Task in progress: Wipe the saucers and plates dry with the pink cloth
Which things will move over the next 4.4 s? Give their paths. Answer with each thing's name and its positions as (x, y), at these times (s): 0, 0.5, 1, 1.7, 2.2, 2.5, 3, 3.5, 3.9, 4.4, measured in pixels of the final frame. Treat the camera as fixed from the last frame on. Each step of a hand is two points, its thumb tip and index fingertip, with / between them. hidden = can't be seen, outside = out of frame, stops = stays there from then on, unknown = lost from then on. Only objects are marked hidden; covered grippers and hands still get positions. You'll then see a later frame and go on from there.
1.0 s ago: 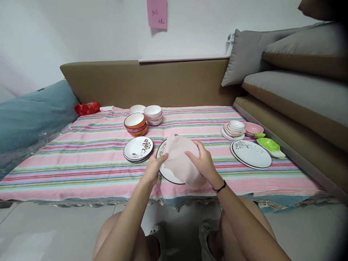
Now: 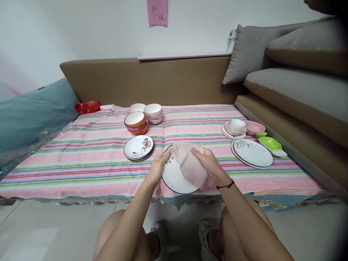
white floral plate with dark rim: (181, 170) (177, 149) (176, 162) (179, 161) (178, 190) (176, 169) (178, 153) (175, 157) (179, 150) (179, 162)
pink cloth: (192, 165) (188, 154) (189, 159) (193, 160) (193, 179) (191, 166) (191, 154) (188, 157) (193, 153) (193, 158)
left hand: (172, 151)/(173, 159) (168, 148)/(170, 148) (165, 148)/(168, 157) (167, 147)/(171, 150) (176, 158)/(175, 168) (167, 150)/(170, 156) (163, 146)/(168, 149) (163, 148)/(168, 151) (166, 147)/(170, 153) (168, 152)/(166, 160)
right hand: (190, 150)/(187, 150) (189, 151)/(188, 150) (189, 149)/(187, 147) (192, 151)/(190, 151) (184, 166)/(182, 165) (186, 153)/(184, 152) (191, 149)/(189, 147) (188, 150)/(187, 148) (192, 147)/(191, 148) (194, 148)/(190, 147)

